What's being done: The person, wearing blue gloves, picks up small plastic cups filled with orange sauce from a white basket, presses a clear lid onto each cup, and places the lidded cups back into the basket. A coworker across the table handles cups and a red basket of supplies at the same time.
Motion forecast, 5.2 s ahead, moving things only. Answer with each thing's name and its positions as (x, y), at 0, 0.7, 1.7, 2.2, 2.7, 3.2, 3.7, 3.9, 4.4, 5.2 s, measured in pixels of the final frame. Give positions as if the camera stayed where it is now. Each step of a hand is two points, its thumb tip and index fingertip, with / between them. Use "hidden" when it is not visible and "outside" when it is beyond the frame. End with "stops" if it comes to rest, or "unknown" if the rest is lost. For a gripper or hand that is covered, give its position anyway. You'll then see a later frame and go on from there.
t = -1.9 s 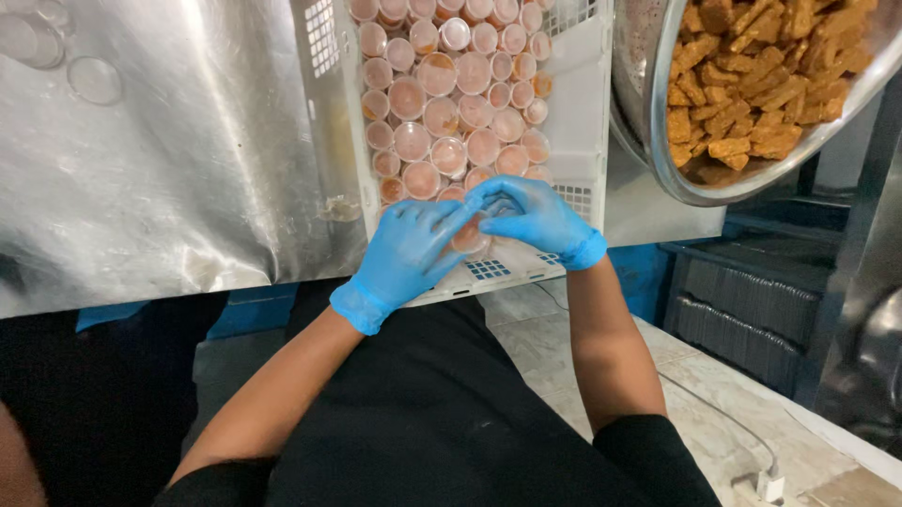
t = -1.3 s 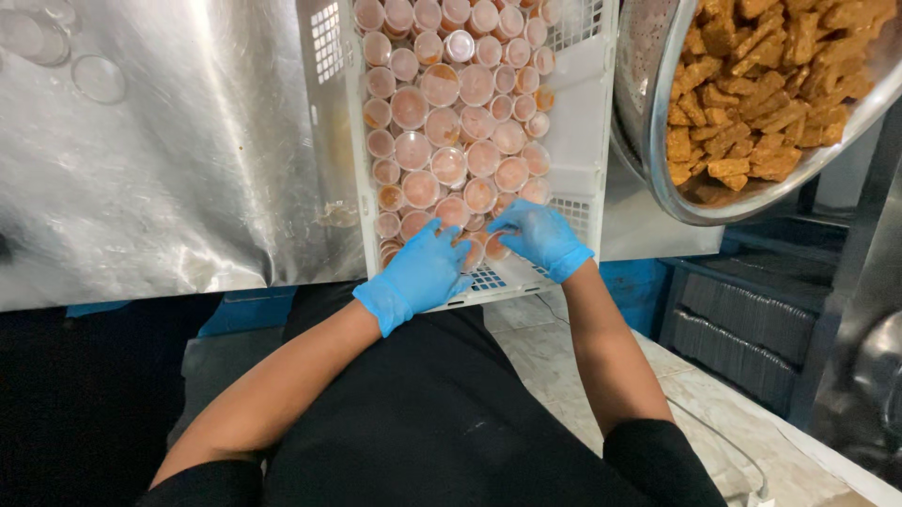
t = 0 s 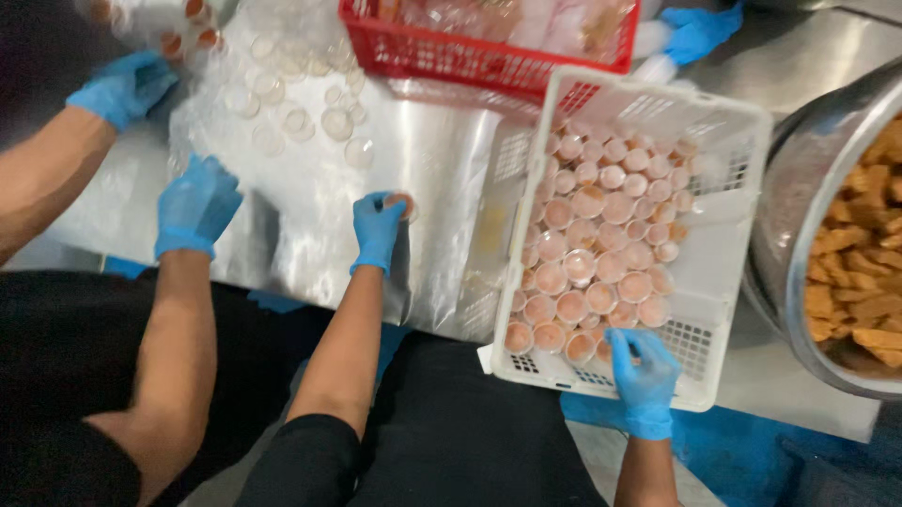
small lidded cup of orange sauce: (402, 207) (487, 300) hidden hidden hidden hidden hidden hidden hidden hidden
small lidded cup of orange sauce: hidden hidden hidden hidden hidden hidden hidden hidden (398, 228) (531, 327)
left hand: (405, 194)/(386, 186) (478, 296)/(476, 271) (461, 298)/(469, 283) (410, 274)/(423, 277) (407, 273)/(421, 277) (407, 273)/(421, 278) (407, 274)/(421, 279) (407, 274)/(421, 279) (393, 225)/(378, 221) (507, 336)/(515, 291)
right hand: (615, 334)/(617, 334) (506, 315)/(512, 282) (646, 346)/(645, 332) (620, 331)/(622, 323) (618, 330)/(621, 320) (619, 329)/(621, 320) (620, 328)/(622, 321) (620, 329)/(622, 320) (624, 332)/(625, 324) (535, 334)/(547, 301)

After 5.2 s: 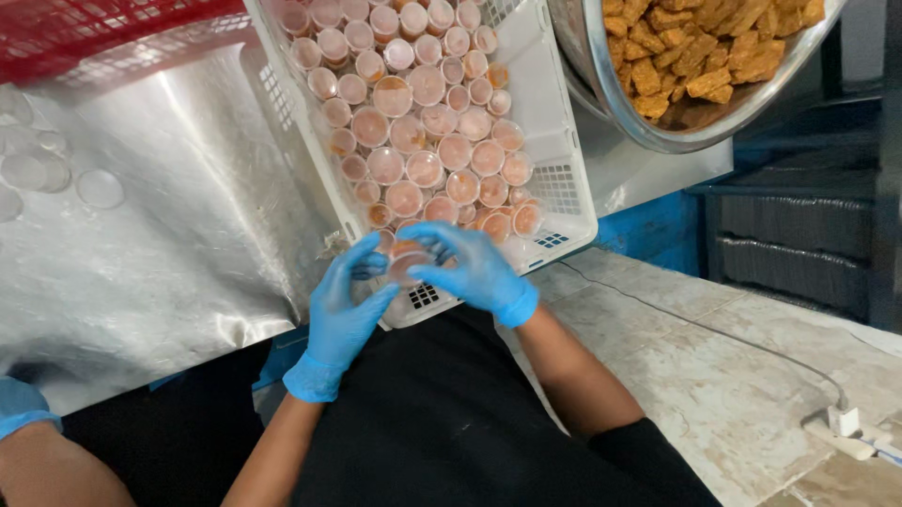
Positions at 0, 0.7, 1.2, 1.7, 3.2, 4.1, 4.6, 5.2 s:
small lidded cup of orange sauce: hidden hidden hidden (193, 226) (503, 180) (498, 192) stops
small lidded cup of orange sauce: hidden hidden hidden hidden hidden hidden (217, 242) (251, 245)
left hand: (391, 287)/(371, 240) (411, 287)/(407, 253) (407, 283)/(406, 249) (304, 275)/(304, 266) (401, 272)/(397, 245) (329, 260)/(342, 260) (252, 287)/(239, 280) (233, 245)/(226, 243)
right hand: (413, 270)/(408, 230) (531, 173)/(523, 176) (529, 178)/(518, 177) (455, 223)/(448, 211) (508, 173)/(498, 164) (538, 173)/(535, 160) (546, 201)/(543, 198) (490, 214)/(484, 203)

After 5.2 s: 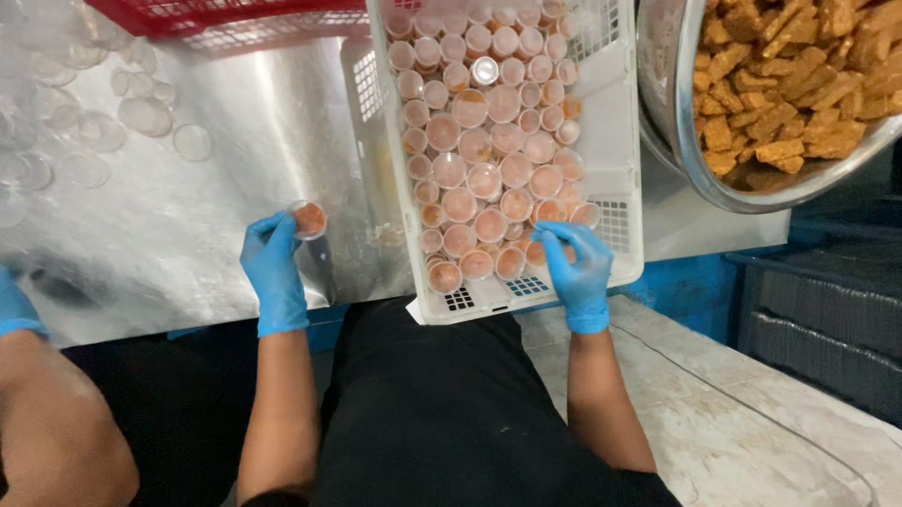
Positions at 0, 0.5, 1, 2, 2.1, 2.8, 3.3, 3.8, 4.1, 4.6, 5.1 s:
small lidded cup of orange sauce: (307, 220) (525, 218) (524, 228) (529, 223) (529, 223) (529, 223) (529, 223) hidden hidden hidden hidden
small lidded cup of orange sauce: hidden hidden hidden hidden hidden (125, 256) (125, 256) (300, 208) (433, 225) (484, 230) (487, 232)
left hand: (293, 216)/(286, 213) (457, 252)/(449, 219) (361, 258)/(360, 241) (320, 245)/(345, 243) (320, 245)/(346, 243) (321, 246)/(347, 244) (277, 223)/(260, 223) (282, 205)/(277, 203) (414, 228)/(405, 222) (356, 246)/(351, 233) (326, 252)/(322, 239)
right hand: (539, 235)/(535, 223) (526, 221)/(522, 197) (526, 220)/(514, 207) (621, 222)/(614, 218) (622, 224)/(615, 220) (618, 222)/(611, 219) (613, 217)/(609, 220) (493, 235)/(491, 220) (453, 228)/(445, 200) (488, 221)/(481, 212) (492, 221)/(478, 222)

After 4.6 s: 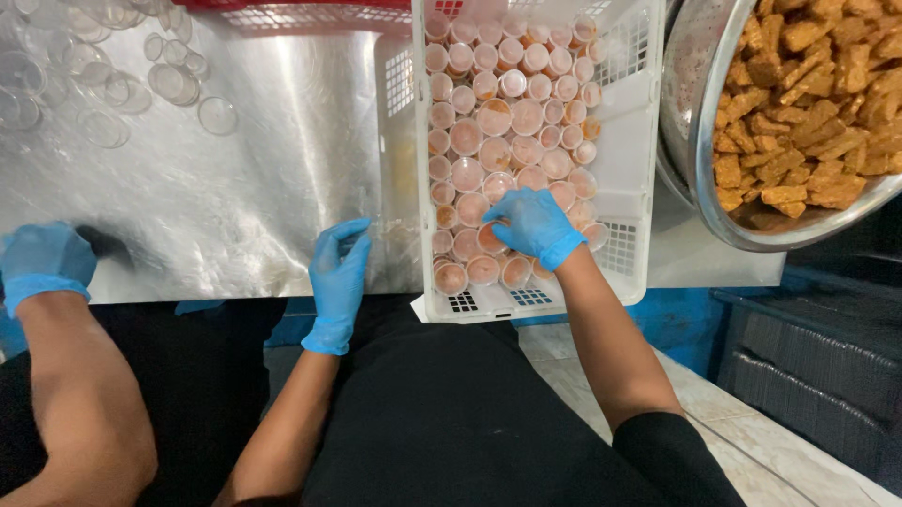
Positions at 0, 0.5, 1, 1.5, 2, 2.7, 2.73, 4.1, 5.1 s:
small lidded cup of orange sauce: hidden hidden hidden (103, 234) (103, 234) (387, 230) (403, 234) (449, 245) (449, 245)
left hand: (365, 238)/(361, 224) (333, 241)/(330, 228) (338, 244)/(344, 242) (325, 239)/(341, 249) (270, 237)/(266, 231) (362, 227)/(357, 221) (380, 230)/(374, 224) (325, 245)/(333, 240) (310, 241)/(328, 239)
right hand: (497, 229)/(490, 221) (500, 230)/(487, 229) (570, 223)/(571, 211) (601, 244)/(596, 243) (601, 246)/(595, 242) (450, 257)/(451, 217) (447, 255)/(447, 216) (566, 224)/(565, 215) (575, 250)/(576, 247)

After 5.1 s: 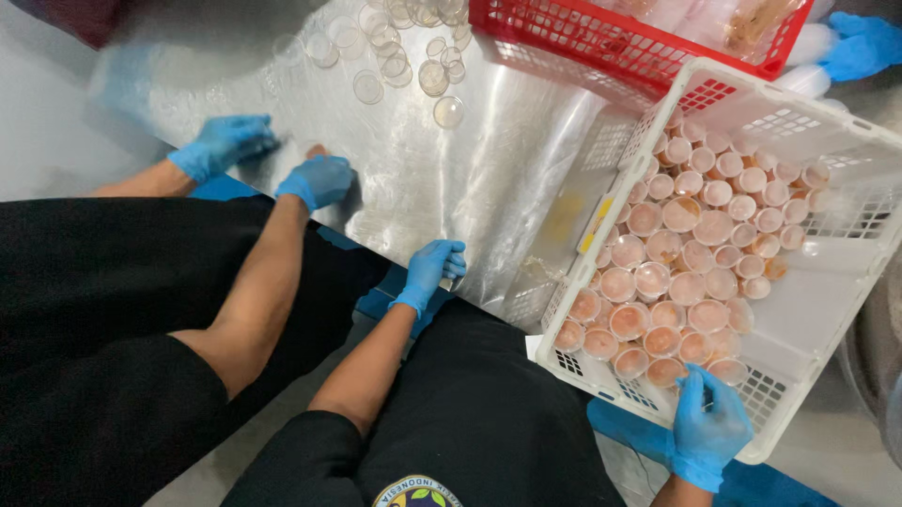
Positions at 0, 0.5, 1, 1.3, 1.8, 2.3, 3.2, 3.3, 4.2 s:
small lidded cup of orange sauce: (317, 154) (317, 154) (564, 264) (623, 272) (600, 275) stops
left hand: (449, 240)/(462, 245) (444, 222)/(435, 216) (552, 256)/(546, 247) (558, 267)/(562, 248) (473, 273)/(476, 265) (465, 257)/(477, 262) (464, 255)/(476, 265) (465, 255)/(477, 264) (450, 216)/(439, 208)
right hand: (695, 374)/(696, 372) (691, 373)/(694, 370) (593, 306)/(613, 274) (624, 281)/(636, 258) (604, 279)/(610, 256) (667, 304)/(678, 289) (658, 360)/(659, 355) stops

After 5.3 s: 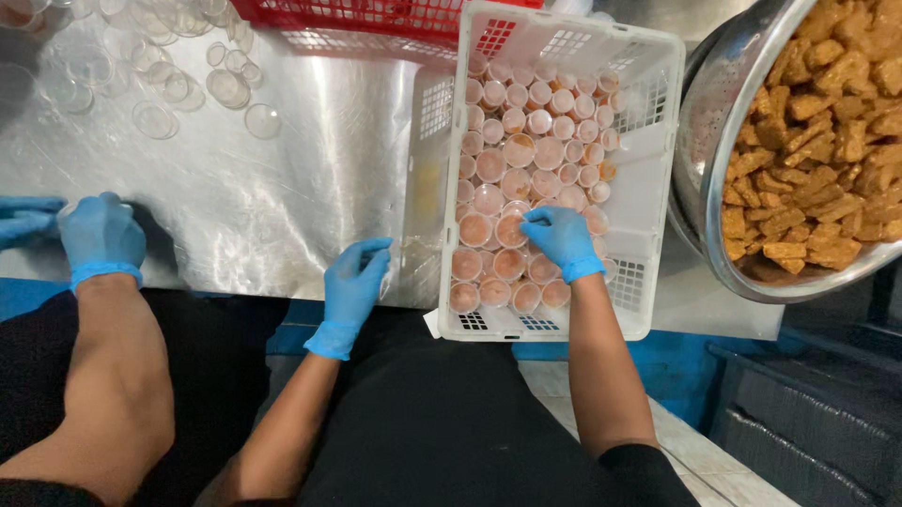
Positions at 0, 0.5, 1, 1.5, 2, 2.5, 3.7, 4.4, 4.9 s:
small lidded cup of orange sauce: hidden (66, 228) (66, 228) (174, 216) (262, 205) (336, 197) (536, 235) stops
left hand: (386, 254)/(385, 242) (356, 253)/(361, 246) (341, 240)/(358, 243) (339, 238)/(357, 242) (341, 235)/(359, 240) (319, 192)/(306, 190) (356, 254)/(359, 249) (350, 243)/(363, 243) (350, 241)/(364, 243)
right hand: (523, 226)/(527, 218) (521, 230)/(529, 224) (553, 281)/(558, 282) (544, 287)/(550, 291) (545, 284)/(551, 287) (545, 284)/(552, 288) (535, 235)/(539, 218) (574, 252)/(576, 241) (545, 288)/(550, 286)

